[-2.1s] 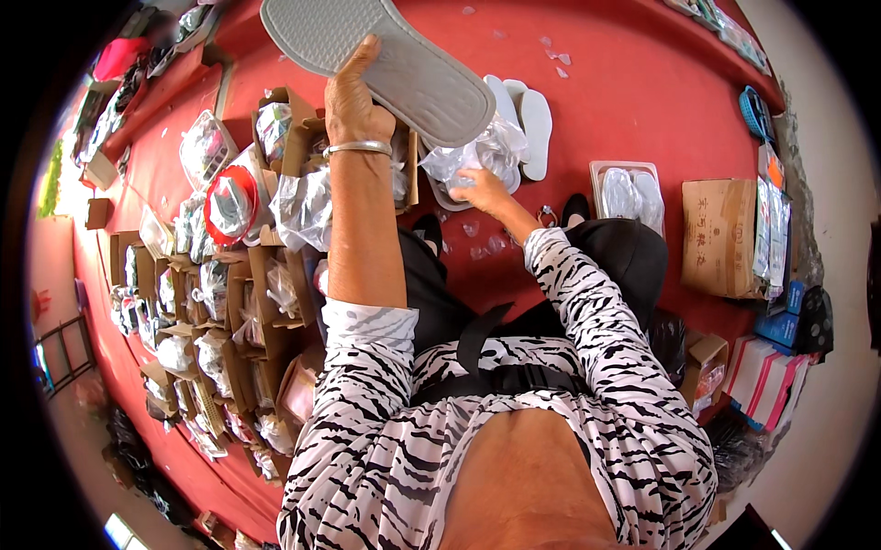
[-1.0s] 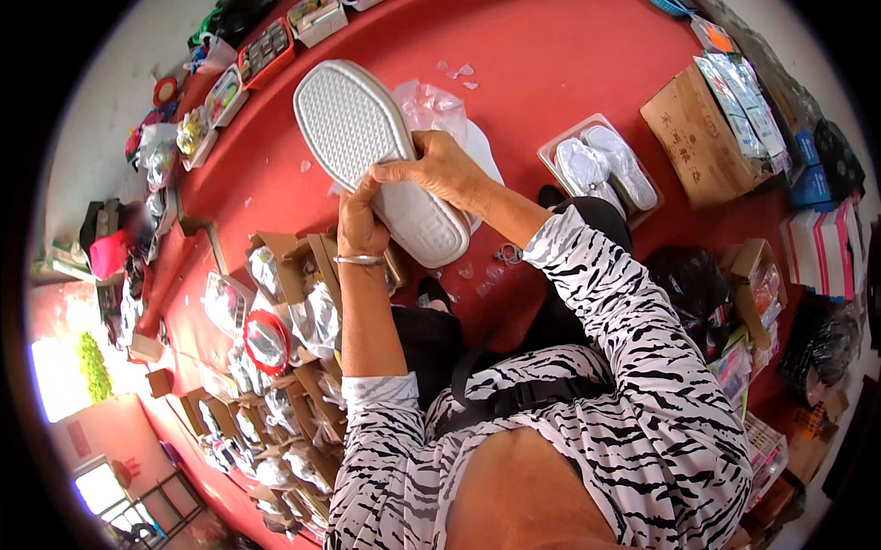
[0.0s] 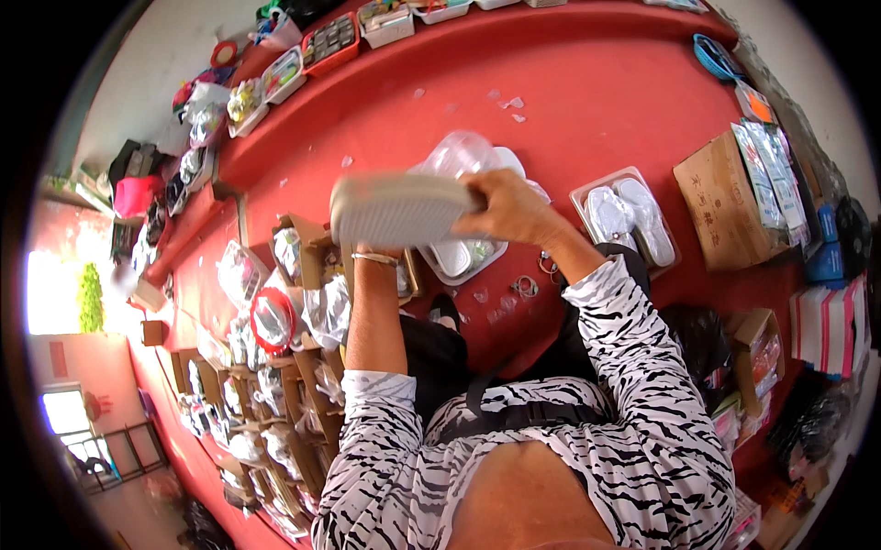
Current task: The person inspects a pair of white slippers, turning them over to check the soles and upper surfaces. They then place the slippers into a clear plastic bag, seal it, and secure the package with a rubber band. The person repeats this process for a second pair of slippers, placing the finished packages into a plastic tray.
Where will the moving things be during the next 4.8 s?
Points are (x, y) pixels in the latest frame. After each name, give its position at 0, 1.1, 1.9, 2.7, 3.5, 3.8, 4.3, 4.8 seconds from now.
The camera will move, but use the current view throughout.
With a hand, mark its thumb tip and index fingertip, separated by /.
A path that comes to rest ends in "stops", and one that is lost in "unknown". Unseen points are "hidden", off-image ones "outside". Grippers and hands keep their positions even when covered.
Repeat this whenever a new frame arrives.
pair of white slipper soles: (410, 210) (434, 227) (450, 242) (446, 262) (441, 246) (432, 269) (437, 262) (437, 261)
clear plastic bag: (464, 157) (506, 213) (503, 224) (507, 251) (427, 280) (418, 302) stops
left hand: (379, 187)/(407, 169) (347, 202)/(333, 158) (328, 177)/(329, 170) (308, 188)/(307, 186) (302, 192)/(299, 191) (306, 194)/(303, 191) (315, 187)/(311, 180) (307, 192)/(301, 185)
right hand: (465, 225)/(463, 199) (429, 221)/(434, 216) (446, 234)/(454, 237) (448, 262)/(455, 266) (435, 231)/(441, 238) (424, 250)/(427, 261) (429, 244)/(429, 255) (429, 240)/(430, 249)

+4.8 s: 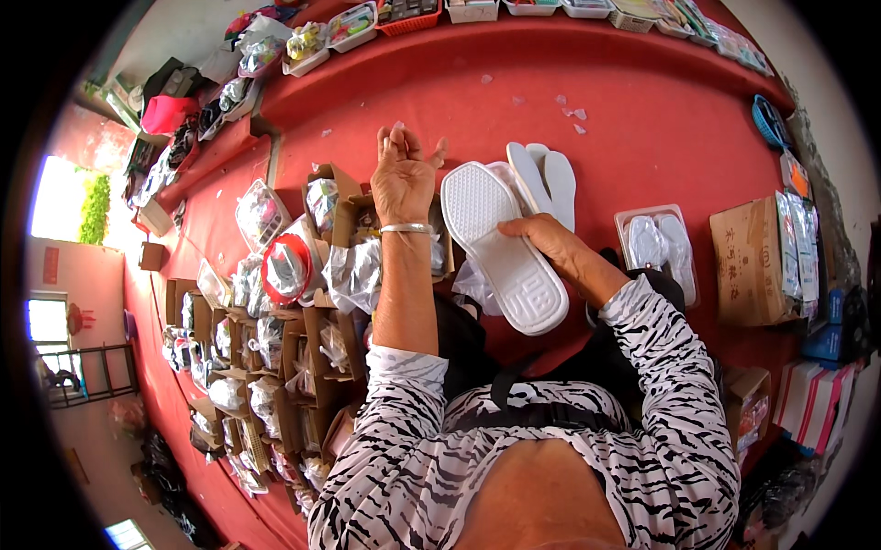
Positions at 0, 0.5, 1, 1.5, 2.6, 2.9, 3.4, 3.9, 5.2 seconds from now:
pair of white slipper soles: (502, 247) (506, 238) (512, 226) (519, 206) (567, 146) (586, 132) (585, 129) (575, 134) (569, 135)
clear plastic bag: (474, 285) (473, 269) (475, 255) (478, 220) (541, 219) (552, 191) (563, 206) (558, 209) (551, 205)
right hand: (502, 225)/(496, 234) (508, 215)/(503, 226) (515, 202)/(507, 211) (529, 183)/(523, 195) (592, 142)/(576, 145) (609, 136)/(589, 135) (607, 135)/(591, 132) (600, 138)/(579, 134) (598, 132)/(580, 127)

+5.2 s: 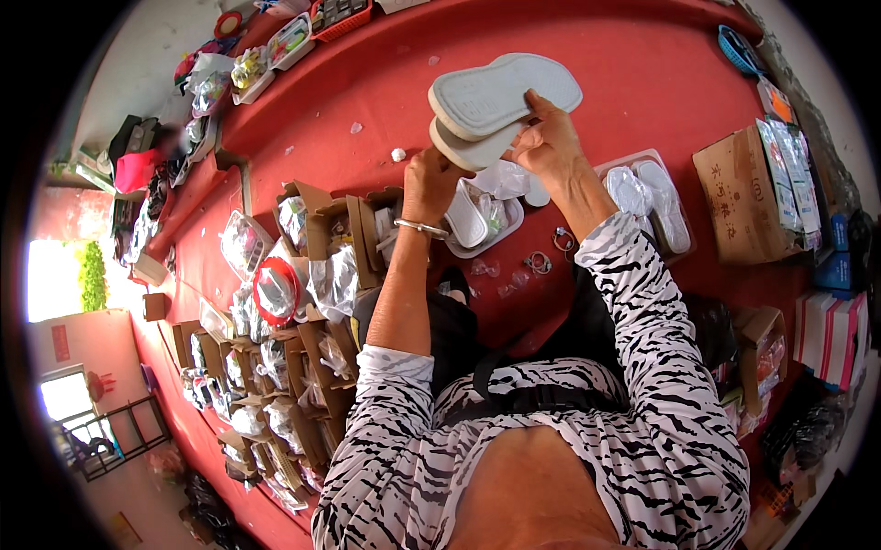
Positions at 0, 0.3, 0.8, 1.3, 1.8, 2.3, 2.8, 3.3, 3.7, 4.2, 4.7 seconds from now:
pair of white slipper soles: (501, 102) (520, 98) (492, 125) (487, 130) (472, 135) (452, 147) (486, 174) (491, 181) (431, 165) (433, 170) (437, 166)
clear plastic bag: (498, 179) (504, 174) (516, 184) (518, 169) (521, 152) (524, 134) (539, 139) (569, 93) (522, 117) (511, 130) (500, 133)
left hand: (467, 153)/(464, 150) (388, 135)/(415, 127) (344, 147)/(386, 113) (386, 135)/(396, 114) (429, 134)/(444, 131) (435, 138)/(454, 131) (465, 156)/(485, 151) (470, 156)/(491, 157) (389, 137)/(430, 123) (396, 141)/(441, 129) (399, 133)/(441, 126)
right hand: (531, 91)/(511, 91) (546, 89)/(535, 94) (511, 103)/(512, 110) (501, 108)/(499, 116) (481, 126)/(478, 127) (455, 150)/(483, 149) (549, 58)/(526, 78) (523, 67)/(509, 71) (530, 76)/(506, 78) (451, 146)/(445, 116) (478, 182)/(455, 159)

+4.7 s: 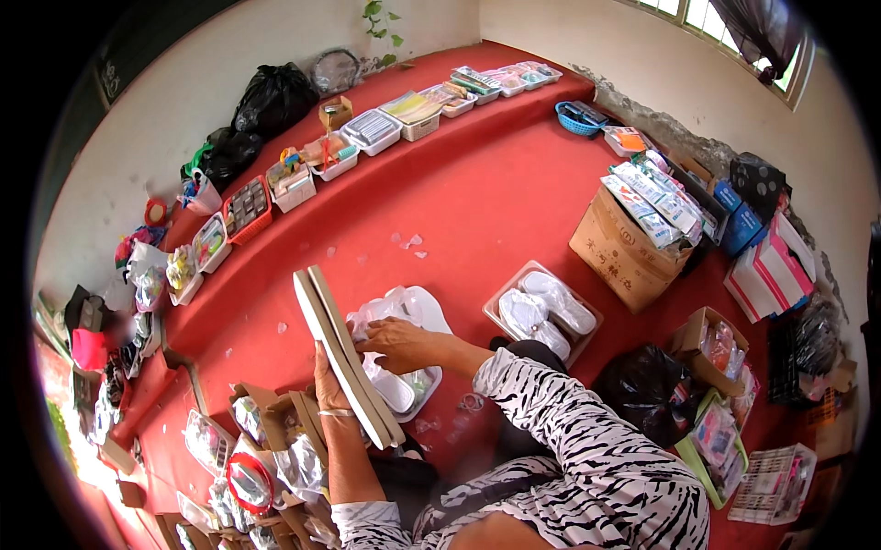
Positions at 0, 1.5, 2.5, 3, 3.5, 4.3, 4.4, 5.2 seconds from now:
pair of white slipper soles: (347, 357) (355, 340) (344, 347) (344, 352) (377, 307) (399, 394) (397, 400) (383, 340)
clear plastic bag: (383, 319) (317, 352) (368, 309) (355, 314) (344, 350) (309, 345) (309, 342) (352, 317)
left hand: (312, 339)/(341, 325) (346, 331)/(344, 324) (287, 351)/(306, 328) (324, 342)/(313, 328) (288, 334)/(305, 329) (292, 347)/(285, 337) (288, 350)/(280, 340) (329, 385)/(324, 369)
right hand: (379, 361)/(357, 349) (360, 360)/(359, 332) (366, 371)/(355, 341) (366, 365)/(372, 339) (381, 311)/(379, 297) (385, 375)/(373, 377) (379, 381)/(369, 388) (378, 316)/(371, 321)

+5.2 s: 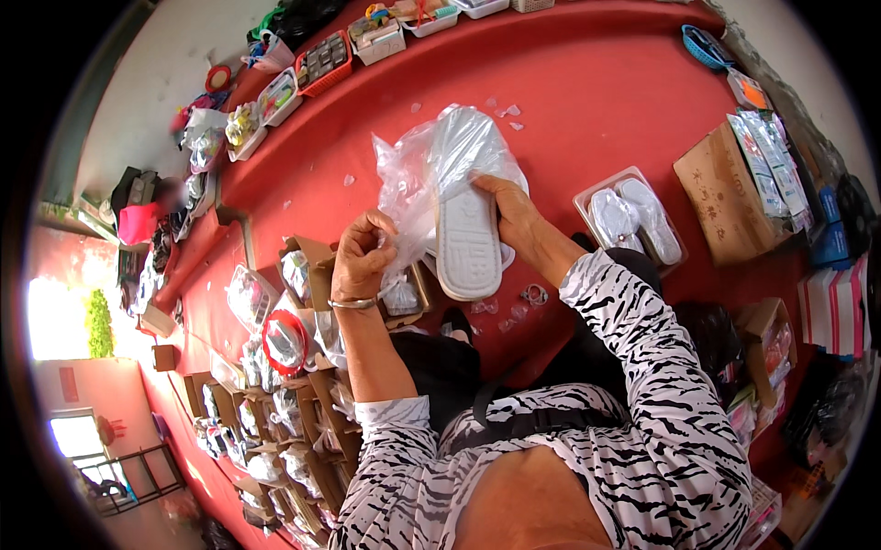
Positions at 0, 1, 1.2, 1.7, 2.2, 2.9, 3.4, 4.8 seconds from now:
pair of white slipper soles: (468, 206) (516, 153) (520, 140) (519, 144) (524, 142) (529, 140) (520, 136) (553, 130)
clear plastic bag: (438, 172) (506, 144) (503, 133) (498, 135) (518, 134) (526, 132) (524, 124) (540, 128)
left hand: (394, 250)/(392, 229) (443, 216)/(434, 222) (427, 200)/(430, 214) (437, 199)/(419, 201) (464, 224)/(452, 219) (481, 235)/(470, 216) (507, 239)/(494, 224) (513, 224)/(512, 224)
right hand: (469, 177)/(458, 182) (515, 128)/(530, 110) (518, 123)/(536, 102) (519, 125)/(540, 100) (525, 122)/(549, 99) (528, 119)/(552, 96) (520, 120)/(543, 104) (567, 102)/(561, 95)

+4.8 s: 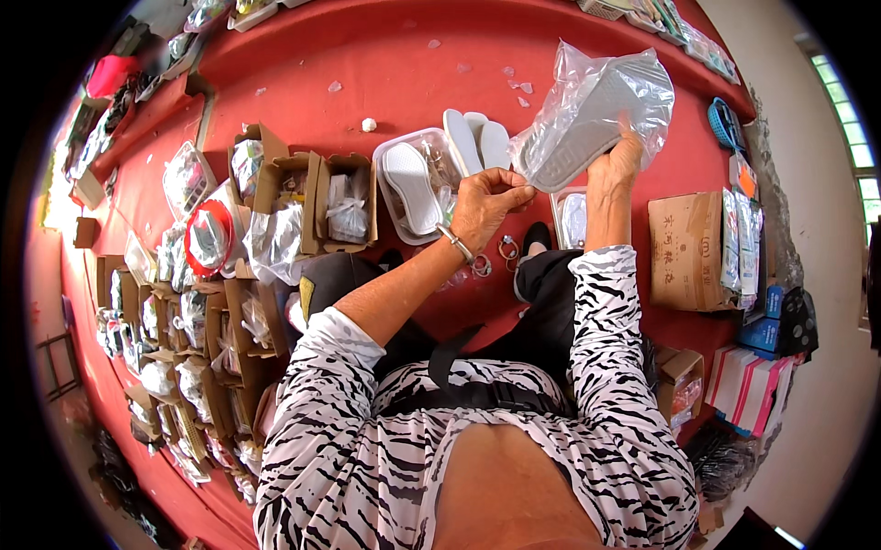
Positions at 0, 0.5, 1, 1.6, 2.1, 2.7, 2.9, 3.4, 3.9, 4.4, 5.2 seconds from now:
pair of white slipper soles: (595, 124) (601, 121) (607, 137) (594, 135) (590, 120) (590, 116) (598, 118) (609, 115) (600, 125) (559, 110) (511, 102)
clear plastic bag: (592, 117) (600, 112) (605, 130) (590, 129) (584, 111) (593, 112) (605, 117) (611, 114) (604, 123) (559, 105) (510, 97)
left hand: (529, 189)/(526, 188) (511, 155)/(516, 177) (553, 202)/(546, 187) (534, 166)/(529, 176) (523, 179)/(513, 159) (519, 170)/(507, 163) (533, 191)/(527, 182) (550, 226)/(552, 187) (553, 264)/(567, 191) (477, 134)/(493, 135) (502, 157)/(500, 139)
right hand: (623, 108)/(616, 100) (624, 109)/(617, 89) (615, 122)/(612, 102) (610, 118)/(607, 101) (620, 103)/(615, 89) (623, 105)/(623, 98) (630, 106)/(632, 101) (634, 105)/(639, 101) (639, 117)/(631, 103) (586, 94)/(583, 85) (530, 101)/(539, 114)

